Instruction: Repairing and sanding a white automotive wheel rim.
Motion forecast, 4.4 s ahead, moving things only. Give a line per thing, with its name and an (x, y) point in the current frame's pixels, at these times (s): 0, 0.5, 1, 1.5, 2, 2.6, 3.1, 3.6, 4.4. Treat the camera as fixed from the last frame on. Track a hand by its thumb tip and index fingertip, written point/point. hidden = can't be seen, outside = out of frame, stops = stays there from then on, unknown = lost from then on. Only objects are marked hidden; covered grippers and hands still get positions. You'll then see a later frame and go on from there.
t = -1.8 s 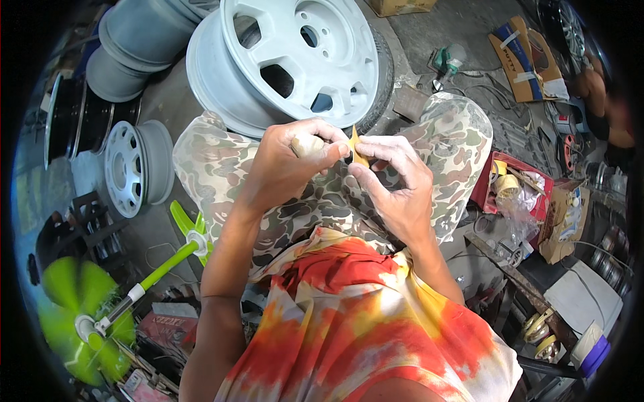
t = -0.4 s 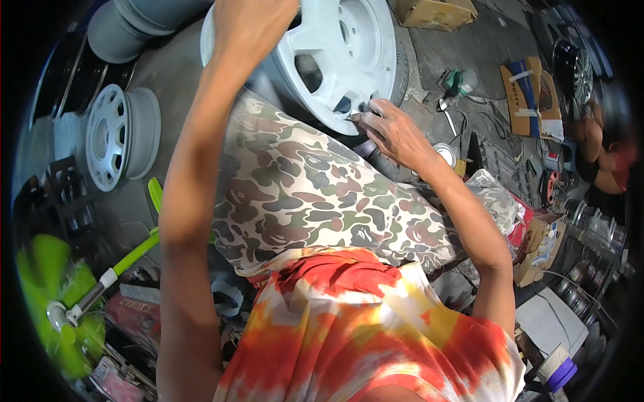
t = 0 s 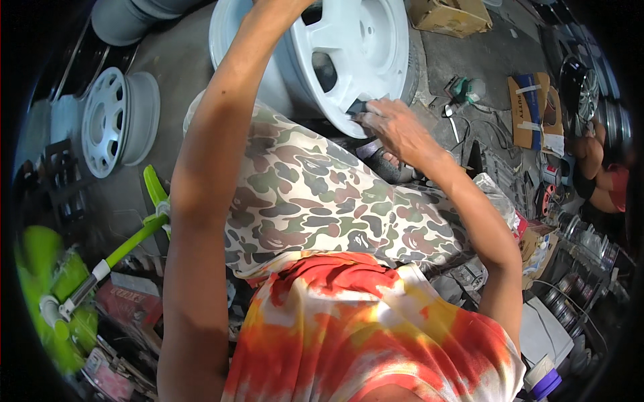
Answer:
small orange sandpaper piece: (358, 119) (361, 118) (370, 121) (370, 123) (360, 118) (358, 120) (366, 120) (376, 125) (382, 126)
right hand: (378, 130)/(364, 115) (384, 133)/(369, 119) (390, 138)/(375, 121) (392, 140)/(379, 122) (383, 137)/(369, 122) (380, 137)/(369, 121) (387, 139)/(372, 121) (392, 141)/(383, 127) (390, 141)/(386, 133)

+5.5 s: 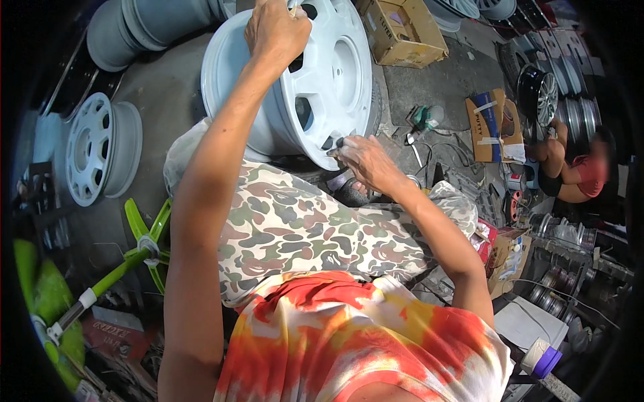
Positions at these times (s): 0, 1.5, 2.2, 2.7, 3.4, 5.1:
white wheel rim: (307, 82) (366, 93) (319, 74) (312, 70) (306, 72) (298, 74)
pale folded sandpaper sheet: (294, 8) hidden (402, 182) (379, 179) (368, 115) (352, 145)
left hand: (293, 15)/outside (448, 207)/(455, 176) (340, 160)/(337, 143) (315, 136)/(296, 123) (288, 38)/(283, 14) (232, 49)/(215, 64)
right hand: (347, 161)/(336, 153) (475, 207)/(476, 195) (399, 188)/(380, 193) (378, 181)/(374, 176) (364, 117)/(369, 110) (372, 158)/(351, 144)

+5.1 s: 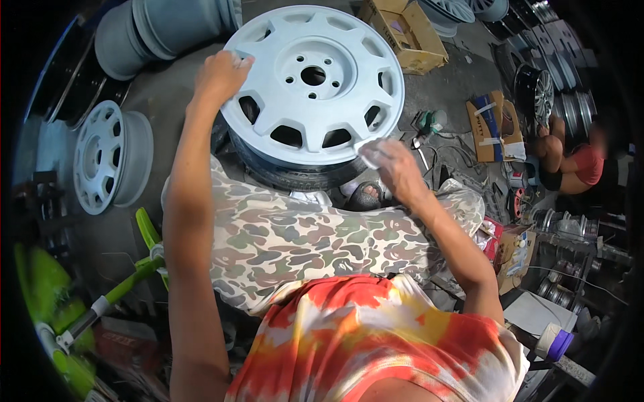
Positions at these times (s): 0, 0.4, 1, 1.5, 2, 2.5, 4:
pale folded sandpaper sheet: (366, 152) (379, 150) (341, 160) (369, 155) (306, 164) (310, 161) (271, 140)
left hand: (250, 60)/(234, 74) (265, 62)/(251, 62) (267, 75)/(250, 68) (271, 75)/(253, 69) (276, 78)/(256, 74) (276, 80)/(255, 77) (268, 68)/(244, 75)
right hand: (385, 164)/(365, 151) (390, 160)/(376, 146) (363, 166)/(342, 154) (375, 163)/(358, 151) (329, 173)/(313, 157) (329, 171)/(322, 158) (281, 147)/(273, 134)

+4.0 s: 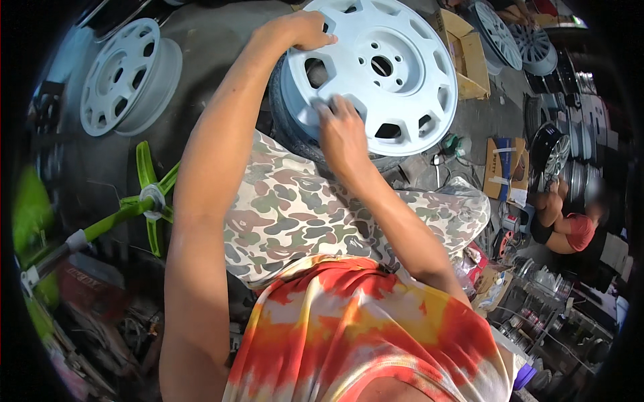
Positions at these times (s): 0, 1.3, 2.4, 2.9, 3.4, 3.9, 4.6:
white wheel rim: (370, 75) (383, 75) (394, 73) (389, 72) stops
pale folded sandpaper sheet: (318, 111) (446, 139) (450, 121) (436, 68) (344, 45) (391, 18) (344, 23)
left hand: (338, 41)/(308, 39) (339, 140)/(342, 126) (369, 146)/(364, 128) (375, 126)/(366, 81) (377, 155)/(366, 98) (380, 161)/(378, 105) (371, 179)/(378, 132)
right hand: (326, 121)/(322, 105) (443, 136)/(438, 133) (446, 132)/(447, 114) (433, 80)/(437, 69) (361, 57)/(352, 41) (382, 34)/(378, 22) (344, 34)/(339, 22)

